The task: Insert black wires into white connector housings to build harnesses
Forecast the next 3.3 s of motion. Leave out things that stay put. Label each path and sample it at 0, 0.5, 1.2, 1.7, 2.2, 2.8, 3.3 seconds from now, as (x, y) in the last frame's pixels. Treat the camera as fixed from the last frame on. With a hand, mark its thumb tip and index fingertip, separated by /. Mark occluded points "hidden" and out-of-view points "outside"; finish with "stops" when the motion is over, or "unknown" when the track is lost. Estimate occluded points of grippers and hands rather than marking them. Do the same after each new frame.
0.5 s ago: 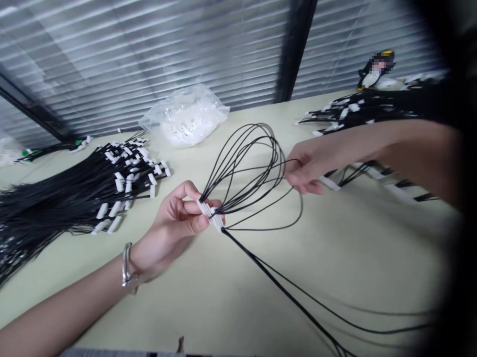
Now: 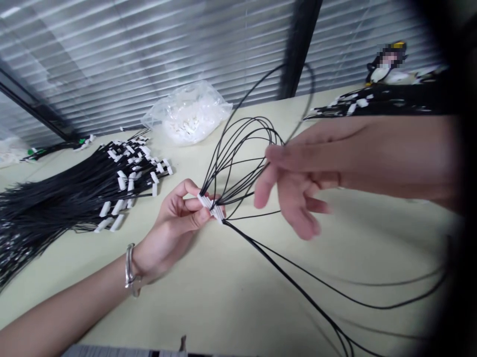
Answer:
black wire harness with white connectors: (212, 207) (214, 209) (205, 196) (213, 205) (214, 210) (215, 215) (220, 218)
left hand: (214, 210)/(201, 199) (217, 211)/(204, 200) (205, 200)/(196, 198) (213, 207)/(202, 201) (216, 212)/(206, 202) (217, 216)/(207, 204) (219, 219)/(211, 205)
right hand: (262, 164)/(282, 221) (248, 220)/(262, 233) unknown

